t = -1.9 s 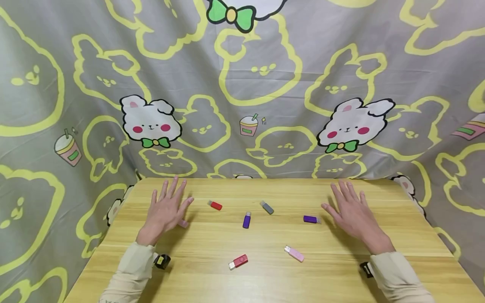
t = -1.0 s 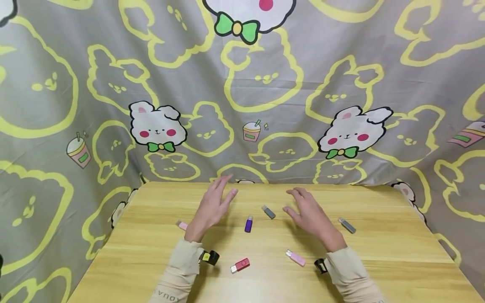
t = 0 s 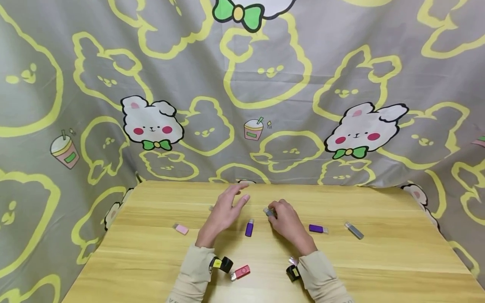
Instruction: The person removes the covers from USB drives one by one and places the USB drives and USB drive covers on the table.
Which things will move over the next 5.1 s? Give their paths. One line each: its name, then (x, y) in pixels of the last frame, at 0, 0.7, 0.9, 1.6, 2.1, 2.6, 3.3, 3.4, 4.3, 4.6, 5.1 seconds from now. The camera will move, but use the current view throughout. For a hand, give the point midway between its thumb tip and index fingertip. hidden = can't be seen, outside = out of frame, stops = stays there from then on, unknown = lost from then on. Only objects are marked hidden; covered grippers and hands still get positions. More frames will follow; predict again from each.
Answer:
gray USB drive: (271, 214) (266, 212) (265, 210) (263, 211) (274, 207) (272, 205) stops
clear plastic USB cap: (266, 210) (261, 208) (260, 206) (257, 208) (234, 193) (242, 197) (244, 202) (245, 203) (261, 204) stops
left hand: (250, 191) (259, 201) (261, 204) (259, 207) (238, 193) (243, 197) (245, 202) (247, 203) (262, 204) (261, 202) (253, 195)
right hand: (269, 215) (267, 214) (264, 211) (263, 213) (275, 210) (274, 207) (273, 204) (274, 203) (301, 205) (304, 206) (314, 213)

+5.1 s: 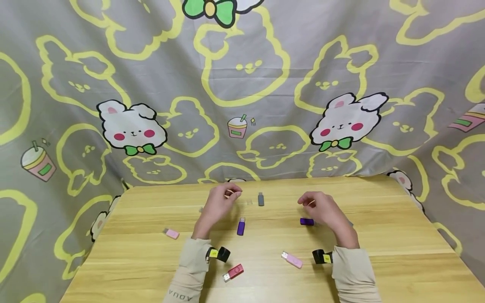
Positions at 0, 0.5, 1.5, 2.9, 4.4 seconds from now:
purple USB drive: (307, 221) (305, 220) (288, 202) (263, 207) (281, 198)
clear plastic USB cap: hidden hidden (286, 211) (255, 204) (238, 199)
left hand: (242, 194) (233, 199) (251, 206) (258, 204) (241, 198)
right hand: (303, 207) (309, 222) (285, 201) (261, 208) (283, 196)

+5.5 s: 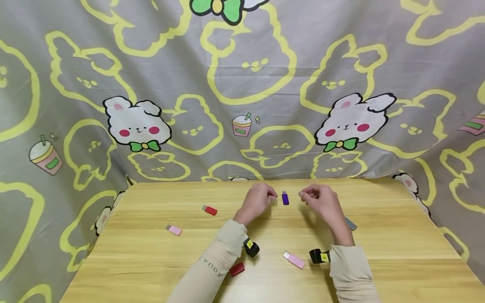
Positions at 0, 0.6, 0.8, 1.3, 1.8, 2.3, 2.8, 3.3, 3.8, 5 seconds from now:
pink USB drive: (295, 261) (295, 261) (295, 261) (295, 261) (288, 252) (281, 244) (279, 224) (270, 217) (269, 216) (266, 220)
clear plastic USB cap: (286, 255) (286, 255) (286, 255) (286, 255) hidden hidden hidden (265, 212) (263, 212) (260, 217)
left hand: (277, 199) (277, 199) (277, 195) (255, 197) (228, 190) (235, 193) (245, 199) (262, 209) (265, 212) (262, 218)
right hand: (302, 195) (305, 198) (304, 200) (292, 237) (296, 256) (282, 244) (275, 227) (268, 218) (267, 218) (266, 223)

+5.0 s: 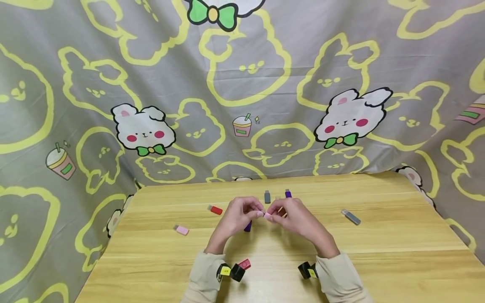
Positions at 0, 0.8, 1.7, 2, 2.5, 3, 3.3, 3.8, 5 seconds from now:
pink USB drive: (268, 216) (269, 219) (272, 219) (274, 207) (247, 196) (244, 198) stops
clear plastic USB cap: (262, 214) (263, 217) (247, 209) (232, 201) (222, 197) (223, 199) (226, 201) (233, 201) (234, 205)
left hand: (264, 214) (265, 217) (249, 210) (234, 201) (223, 198) (224, 199) (228, 201) (233, 200) (230, 196)
right hand: (268, 219) (269, 222) (273, 220) (271, 203) (247, 193) (245, 196) (246, 194) (285, 181) (351, 209)

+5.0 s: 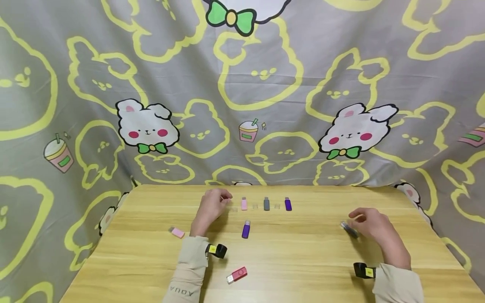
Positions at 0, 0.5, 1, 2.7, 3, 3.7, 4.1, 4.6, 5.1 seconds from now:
gray USB drive: (350, 230) (346, 227) (327, 216) (278, 214) (282, 216) (306, 204) stops
clear plastic USB cap: (343, 225) (342, 224) (323, 213) (273, 211) (268, 204) (253, 199) (264, 201) (291, 200) (301, 205)
left hand: (231, 200) (232, 198) (243, 199) (276, 213) (268, 206) (256, 199) (266, 202) (293, 202) (303, 205)
right hand: (352, 221) (349, 230) (327, 219) (279, 217) (284, 217) (308, 202) (310, 202) (313, 201) (321, 192)

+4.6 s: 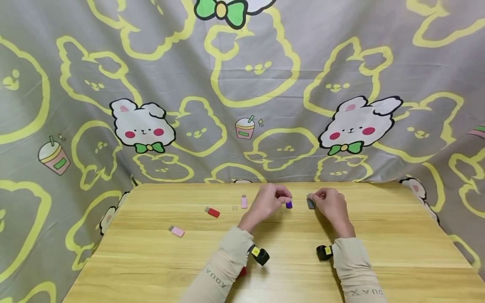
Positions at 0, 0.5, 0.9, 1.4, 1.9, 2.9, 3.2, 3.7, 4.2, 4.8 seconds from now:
purple USB drive: (245, 230) (245, 230) (245, 230) (245, 230) (245, 230) (243, 231) (248, 222) (252, 211) (254, 211) (262, 211)
clear plastic USB cap: (289, 199) (301, 204) stops
clear plastic USB cap: (247, 221) (247, 221) (247, 221) (247, 221) (247, 221) (246, 221) (246, 221) (245, 203) (247, 204) (220, 190)
left hand: (292, 201) (303, 203) (303, 204) (284, 187) (235, 190) (226, 193) (229, 194) (245, 200) (250, 203) (225, 192)
right hand: (314, 198) (322, 190) (323, 190) (319, 184) (299, 188) (245, 223) (247, 225) (247, 208) (250, 209) (259, 211)

